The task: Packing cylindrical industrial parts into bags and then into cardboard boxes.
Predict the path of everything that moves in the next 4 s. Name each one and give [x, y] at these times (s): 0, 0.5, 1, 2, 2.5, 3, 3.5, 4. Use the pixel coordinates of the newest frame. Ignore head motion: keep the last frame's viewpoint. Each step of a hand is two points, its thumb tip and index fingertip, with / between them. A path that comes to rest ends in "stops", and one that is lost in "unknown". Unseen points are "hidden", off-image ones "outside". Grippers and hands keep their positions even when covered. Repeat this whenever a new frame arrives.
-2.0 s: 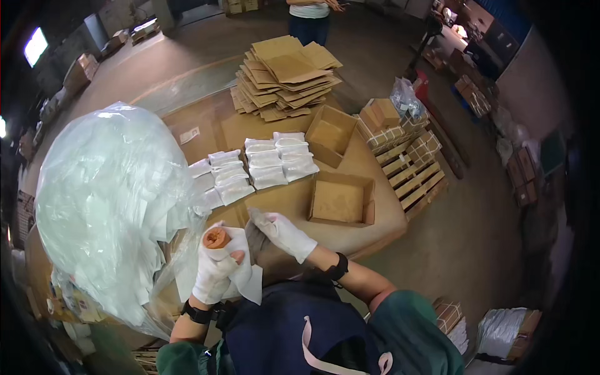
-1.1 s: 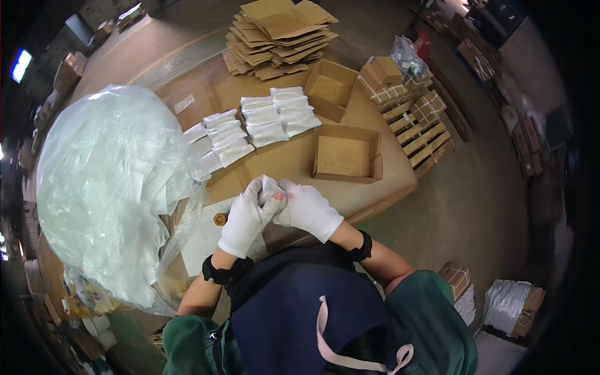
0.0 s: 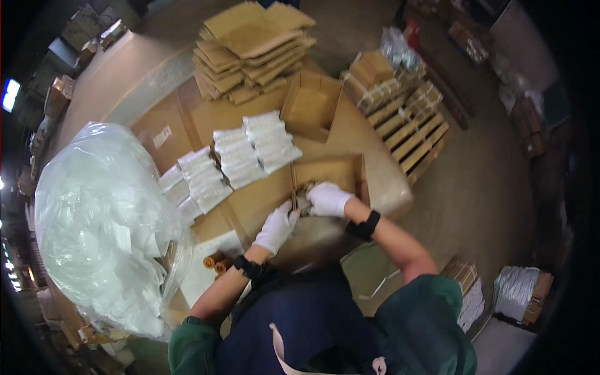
orange cylindrical part: [213, 260] [213, 260] [213, 260] hidden hidden hidden hidden [230, 245]
small white bag: hidden hidden [149, 237] [202, 228] [226, 251] [211, 271] [202, 263] [186, 271]
left hand: [298, 214]/[292, 207] [216, 253]/[208, 247] [160, 244]/[156, 245] [246, 251]/[235, 246] [219, 249]/[207, 251] [234, 266]/[227, 267] [199, 262]/[188, 247] [192, 270]/[183, 264]
right hand: [311, 210]/[316, 202] [301, 213]/[298, 206] [267, 238]/[265, 234] [250, 221]/[244, 218] [240, 242]/[241, 234] [240, 255]/[240, 254] [206, 253]/[212, 250] [220, 254]/[228, 242]

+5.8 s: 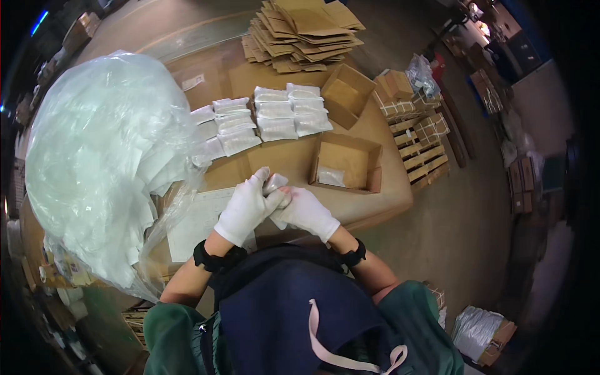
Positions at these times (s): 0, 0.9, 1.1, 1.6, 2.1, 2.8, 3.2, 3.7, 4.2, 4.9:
orange cylindrical part: [246, 224] [246, 224] [246, 224] [246, 224] [246, 224] [246, 224] [242, 190] [231, 217] hidden hidden
small white bag: [276, 192] [331, 162] stops
small white bag: hidden hidden hidden [152, 181] [225, 224] [209, 211] [217, 205] [239, 222] [254, 170] [318, 213]
left hand: [282, 192]/[270, 179] [309, 203]/[320, 179] [224, 201]/[218, 189] [155, 183]/[159, 182] [222, 225]/[212, 212] [210, 215]/[202, 205] [218, 213]/[209, 202] [255, 224]/[240, 199] [237, 182]/[240, 158] [311, 194]/[309, 204]
right hand: [270, 212]/[277, 207] [324, 167]/[327, 152] [338, 166]/[337, 157] [299, 191]/[295, 186] [232, 217]/[227, 200] [253, 223]/[250, 210] [246, 190]/[250, 178] [251, 173]/[263, 174] [258, 196]/[258, 198] [308, 214]/[305, 194]

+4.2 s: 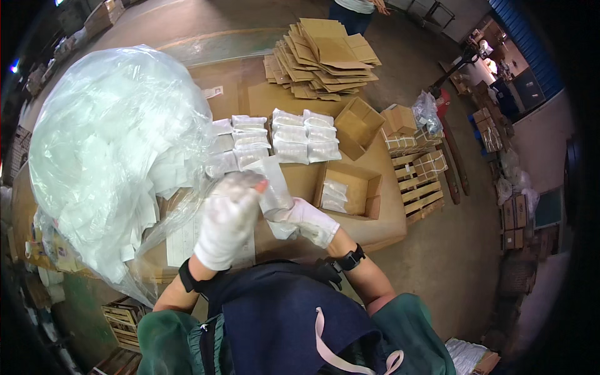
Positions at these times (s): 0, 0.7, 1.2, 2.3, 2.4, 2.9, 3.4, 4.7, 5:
orange cylindrical part: [236, 244] [236, 244] [236, 244] [236, 244] [236, 244] hidden hidden [237, 240] [260, 219]
small white bag: [271, 190] [320, 237] [327, 178] [334, 179] stops
small white bag: hidden hidden hidden [168, 170] [171, 176] [237, 228] [226, 209] [212, 230] [223, 214]
left hand: [253, 199]/[261, 177] [316, 218]/[312, 228] [313, 231]/[321, 211] [180, 178]/[181, 187] [175, 189]/[178, 195] [226, 224]/[225, 219] [252, 212]/[248, 208] [217, 233]/[210, 218] [224, 227]/[218, 205]
right hand: [268, 215]/[266, 217] [311, 237]/[309, 218] [330, 184]/[331, 178] [290, 217]/[289, 211] [290, 217]/[289, 211] [238, 237]/[234, 217] [257, 206]/[240, 205] [236, 249]/[244, 240] [267, 207]/[266, 208]

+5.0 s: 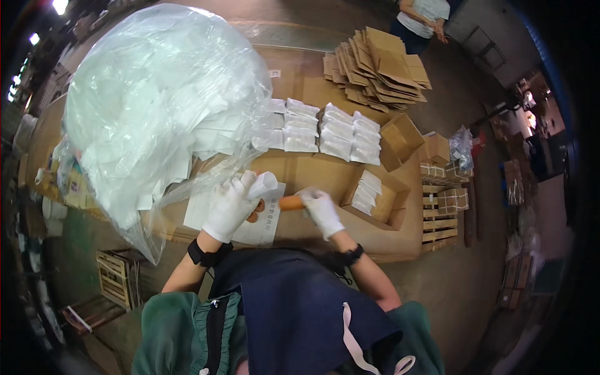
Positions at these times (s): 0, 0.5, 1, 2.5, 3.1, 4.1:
orange cylindrical part: [293, 202] [279, 196] hidden hidden hidden hidden
small white bag: [262, 186] [274, 202] [293, 197] [378, 215] stops
small white bag: hidden hidden hidden hidden [176, 171] [278, 168]
left hand: [257, 200]/[258, 176] [281, 210]/[277, 194] [284, 179]/[294, 156] [331, 237]/[348, 215] [190, 181]/[183, 179] [297, 200]/[297, 192]
right hand: [303, 193]/[300, 194] [281, 197]/[287, 191] [300, 207]/[277, 206] [379, 199]/[381, 193] [322, 225]/[320, 217] [306, 184]/[296, 183]

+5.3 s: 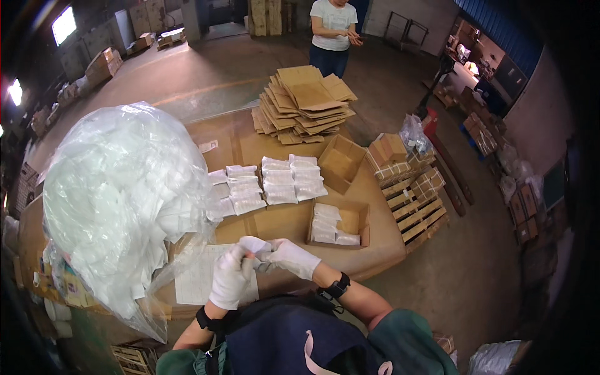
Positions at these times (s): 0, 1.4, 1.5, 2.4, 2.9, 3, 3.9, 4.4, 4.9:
orange cylindrical part: hidden [260, 234] [248, 243] hidden hidden hidden hidden hidden hidden
small white bag: [253, 248] [236, 246] [236, 248] [239, 235] [284, 263] [294, 268] [343, 225] [346, 227] [349, 228]
small white bag: hidden hidden hidden hidden hidden hidden hidden [163, 230] [217, 245]
left hand: [253, 259]/[248, 253] [233, 252]/[229, 235] [239, 253]/[231, 235] [218, 223]/[214, 205] [283, 252]/[278, 252] [293, 252]/[292, 259] [196, 256]/[192, 253] [181, 242]/[177, 241] [238, 257]/[235, 250]
right hand: [260, 251]/[253, 253] [272, 231]/[265, 231] [261, 239]/[256, 236] [254, 261]/[248, 262] [278, 263]/[287, 243] [287, 264]/[293, 237] [341, 218]/[342, 205] [286, 243]/[280, 241] [245, 238]/[230, 246]

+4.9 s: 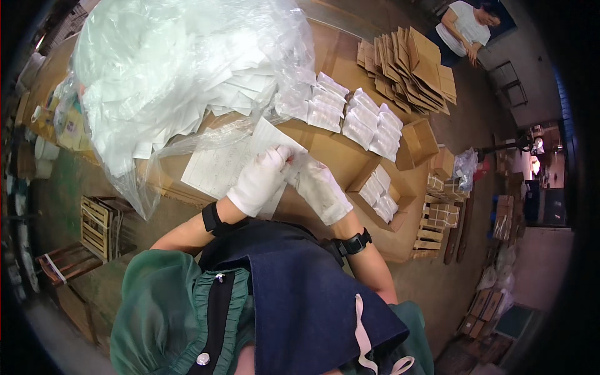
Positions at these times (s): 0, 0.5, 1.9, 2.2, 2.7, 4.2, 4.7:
small white bag: [274, 142] [282, 158] [320, 140] [321, 170] [372, 195] [406, 181] hidden
open cardboard box: [382, 192] [382, 192] [382, 192] [382, 192] [382, 192] [415, 189] [420, 181]
large clear sack of white bags: [187, 80] [187, 80] [187, 80] [187, 80] [187, 80] [187, 80] [204, 26]
left hand: [287, 167]/[288, 158] [265, 170]/[280, 136] [309, 130]/[317, 113] [330, 176]/[331, 154] [345, 192]/[345, 189] [301, 152]/[302, 144] [254, 76]/[247, 65]
right hand: [315, 153]/[286, 151] [286, 165]/[283, 161] [317, 172]/[303, 169] [306, 181]/[304, 185] [367, 199]/[373, 195] [399, 182]/[401, 178] [346, 90]/[346, 85]

